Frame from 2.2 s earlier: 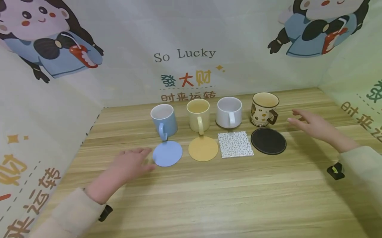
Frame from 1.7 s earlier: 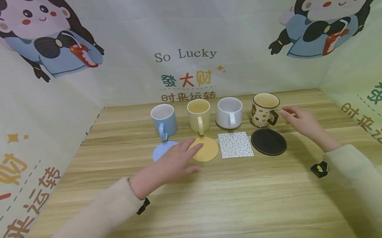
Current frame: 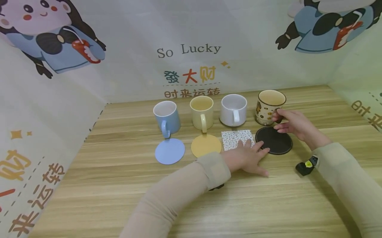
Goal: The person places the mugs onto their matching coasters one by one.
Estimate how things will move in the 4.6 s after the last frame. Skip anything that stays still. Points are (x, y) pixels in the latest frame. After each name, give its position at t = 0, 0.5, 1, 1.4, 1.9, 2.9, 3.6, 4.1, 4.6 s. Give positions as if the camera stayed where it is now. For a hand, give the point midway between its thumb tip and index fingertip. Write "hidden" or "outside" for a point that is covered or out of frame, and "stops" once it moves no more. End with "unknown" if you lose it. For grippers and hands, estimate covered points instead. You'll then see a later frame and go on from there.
cream mug with brown pattern: (270, 107) (270, 107) (270, 107) (273, 107) (277, 109) (280, 119) (281, 123) stops
right hand: (264, 113) (264, 114) (266, 114) (270, 114) (275, 116) (282, 125) (284, 130) (282, 133) (283, 135)

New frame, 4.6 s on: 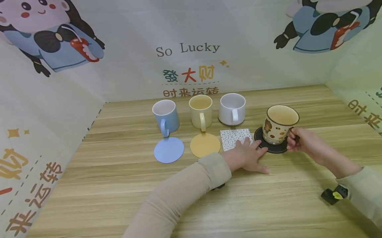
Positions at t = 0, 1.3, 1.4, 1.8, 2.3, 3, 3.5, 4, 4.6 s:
right hand: (281, 134) (281, 129) (283, 127) (287, 120) (271, 109) (234, 115) (228, 116) (226, 114) (223, 118)

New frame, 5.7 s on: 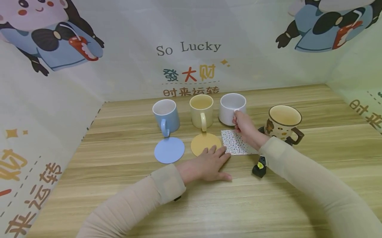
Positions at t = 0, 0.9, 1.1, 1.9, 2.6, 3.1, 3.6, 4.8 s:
white mug: (233, 109) (233, 114) (233, 116) (236, 122) (239, 127) (240, 129) (240, 130) (240, 132)
right hand: (227, 117) (231, 123) (232, 125) (237, 130) (240, 134) (242, 136) (241, 137) (239, 142)

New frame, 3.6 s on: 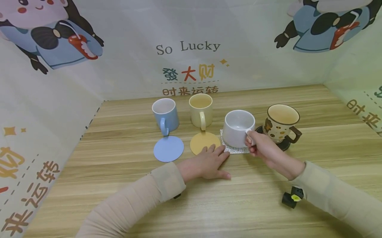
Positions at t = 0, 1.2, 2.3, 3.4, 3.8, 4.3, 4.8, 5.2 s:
right hand: (240, 136) (238, 141) (239, 141) (206, 164) stops

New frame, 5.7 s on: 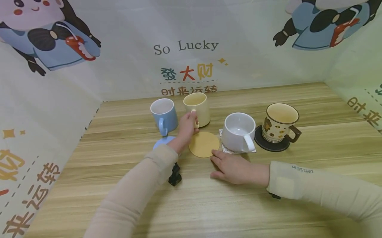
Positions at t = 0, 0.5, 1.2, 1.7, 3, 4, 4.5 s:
yellow mug: (197, 110) (198, 113) (200, 121) (201, 126) (203, 130) (203, 133) (203, 134)
left hand: (192, 115) (190, 118) (190, 125) (189, 130) (191, 137) (192, 142) (193, 144)

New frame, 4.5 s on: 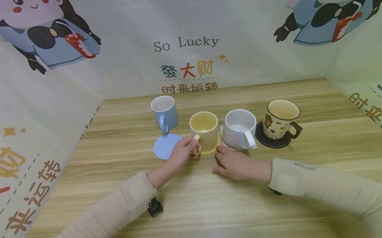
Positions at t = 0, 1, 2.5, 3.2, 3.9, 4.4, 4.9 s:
left hand: (193, 141) (166, 123) (162, 123) (164, 121) (163, 120) (160, 118) (157, 118)
right hand: (209, 158) (206, 151) (167, 169) (168, 166) stops

